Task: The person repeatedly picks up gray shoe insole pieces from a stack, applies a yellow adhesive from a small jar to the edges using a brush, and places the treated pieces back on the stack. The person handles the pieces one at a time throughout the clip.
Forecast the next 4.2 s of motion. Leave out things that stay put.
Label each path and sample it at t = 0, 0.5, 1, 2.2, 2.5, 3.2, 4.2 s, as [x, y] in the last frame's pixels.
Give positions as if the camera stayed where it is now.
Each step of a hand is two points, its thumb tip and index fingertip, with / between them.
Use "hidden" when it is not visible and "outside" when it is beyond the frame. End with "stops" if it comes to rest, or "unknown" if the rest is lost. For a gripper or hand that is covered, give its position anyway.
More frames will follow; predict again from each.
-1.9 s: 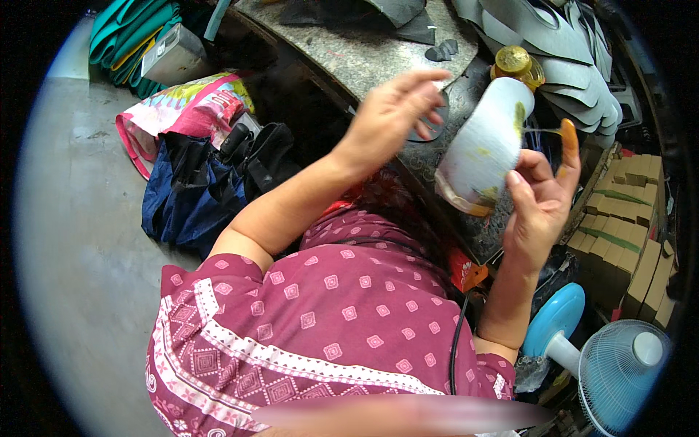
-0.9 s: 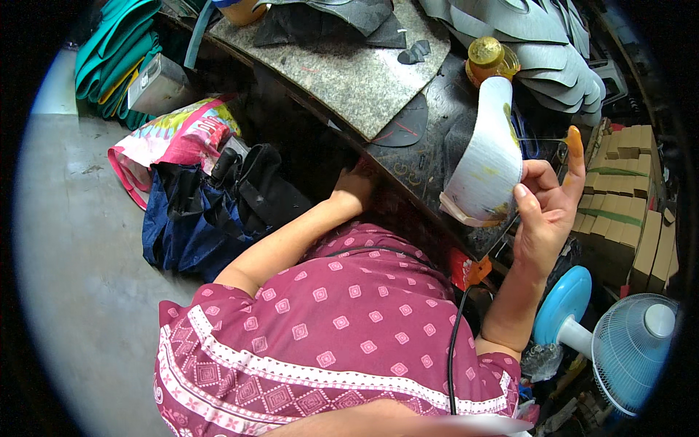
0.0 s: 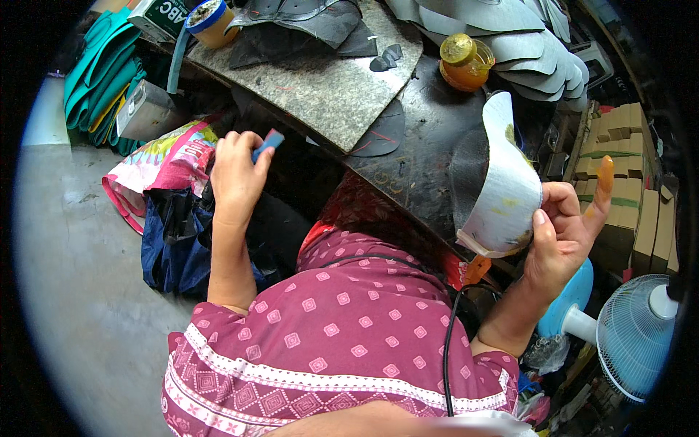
gray shoe piece with black lining: [500, 184] [477, 158] [451, 146] [447, 148] [451, 154] [434, 152] [420, 143]
small blue block: [268, 145] [302, 93] stops
left hand: [268, 150]/[257, 147] [317, 108]/[298, 69] [432, 133]/[443, 126] [425, 129]/[439, 123] [426, 131]/[440, 128] [405, 122]/[419, 116] [383, 110]/[399, 104]
right hand: [538, 216]/[603, 164] [504, 189]/[561, 133] [528, 180]/[472, 127] [435, 240]/[434, 164] [436, 241]/[447, 171] [449, 249]/[425, 179] [489, 146]/[497, 112]

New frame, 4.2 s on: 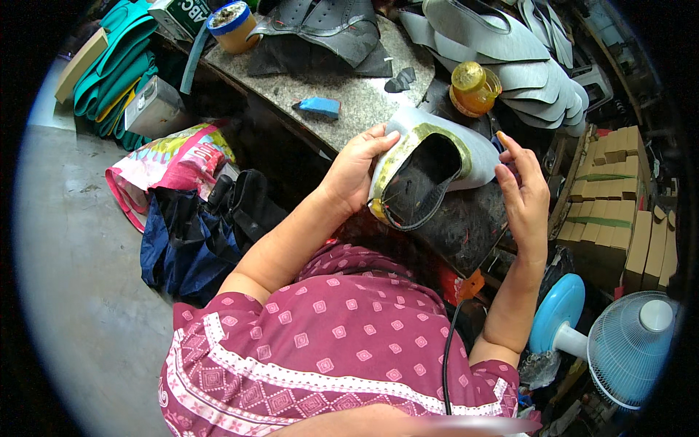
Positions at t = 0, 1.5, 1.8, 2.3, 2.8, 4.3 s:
gray shoe piece with black lining: [428, 164] outside outside [483, 20] [475, 17] hidden
left hand: [396, 131]/[411, 126] [403, 108]/[426, 115] [403, 105]/[427, 113] stops
right hand: [492, 170]/[501, 138] outside outside [509, 11]/outside [502, 11]/outside [545, 85]/[527, 66]

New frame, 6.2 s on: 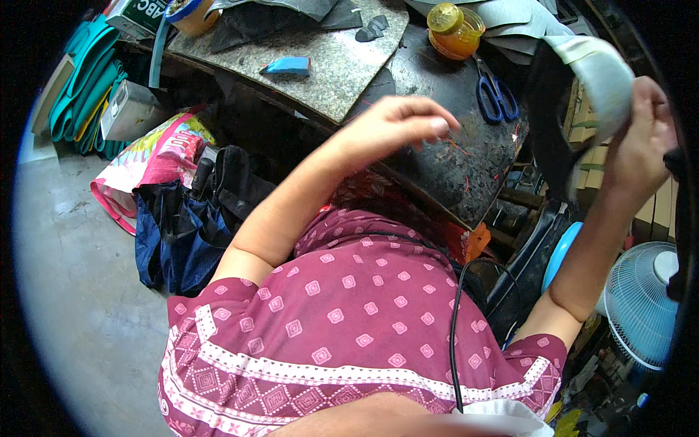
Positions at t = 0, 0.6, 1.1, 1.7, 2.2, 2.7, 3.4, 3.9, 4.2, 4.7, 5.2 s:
gray shoe piece with black lining: [581, 104] [449, 151] [436, 140] [433, 138] [433, 136] [433, 119] [433, 118] [425, 136] [421, 133] [414, 126] [418, 125]
left hand: [442, 123]/[452, 123] [422, 99]/[440, 105] [418, 99]/[433, 109] [418, 105]/[431, 114] [398, 86]/[425, 98] [390, 126]/[420, 87] [412, 93]/[430, 91] [412, 84]/[434, 89] [406, 75]/[424, 80] [403, 70]/[419, 73] [405, 67]/[421, 70]

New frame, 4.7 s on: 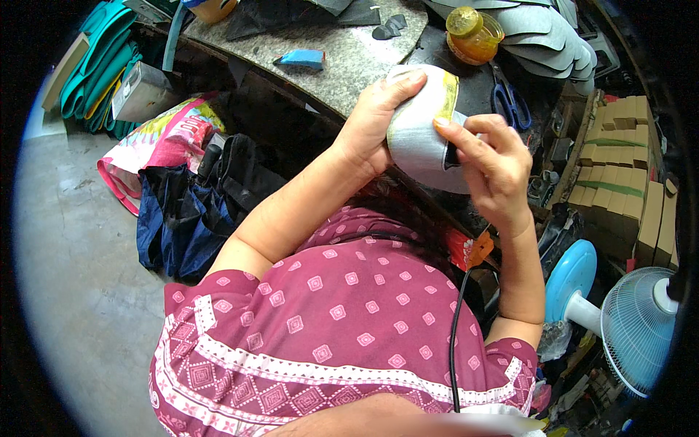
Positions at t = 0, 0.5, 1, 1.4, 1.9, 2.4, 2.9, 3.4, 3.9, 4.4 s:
gray shoe piece with black lining: [428, 129] [432, 129] [447, 114] [419, 116] [443, 120] [450, 124] [450, 132] [433, 141] [437, 148] [425, 152]
left hand: [421, 72]/[437, 76] [423, 69]/[439, 73] [412, 60]/[440, 61] [404, 57]/[424, 55] [451, 156]/[453, 88] [444, 83]/[451, 66] [451, 87]/[466, 79] [436, 73]/[449, 69] [444, 87]/[459, 85] [436, 84]/[451, 81]
right hand: [468, 151]/[445, 116] [474, 156]/[451, 117] [468, 133]/[471, 96] [480, 160]/[469, 98] [508, 37]/[489, 28] [555, 77]/[535, 50] [534, 130]/[497, 68] [489, 193]/[450, 126] [486, 214]/[464, 132] [499, 162]/[476, 83]

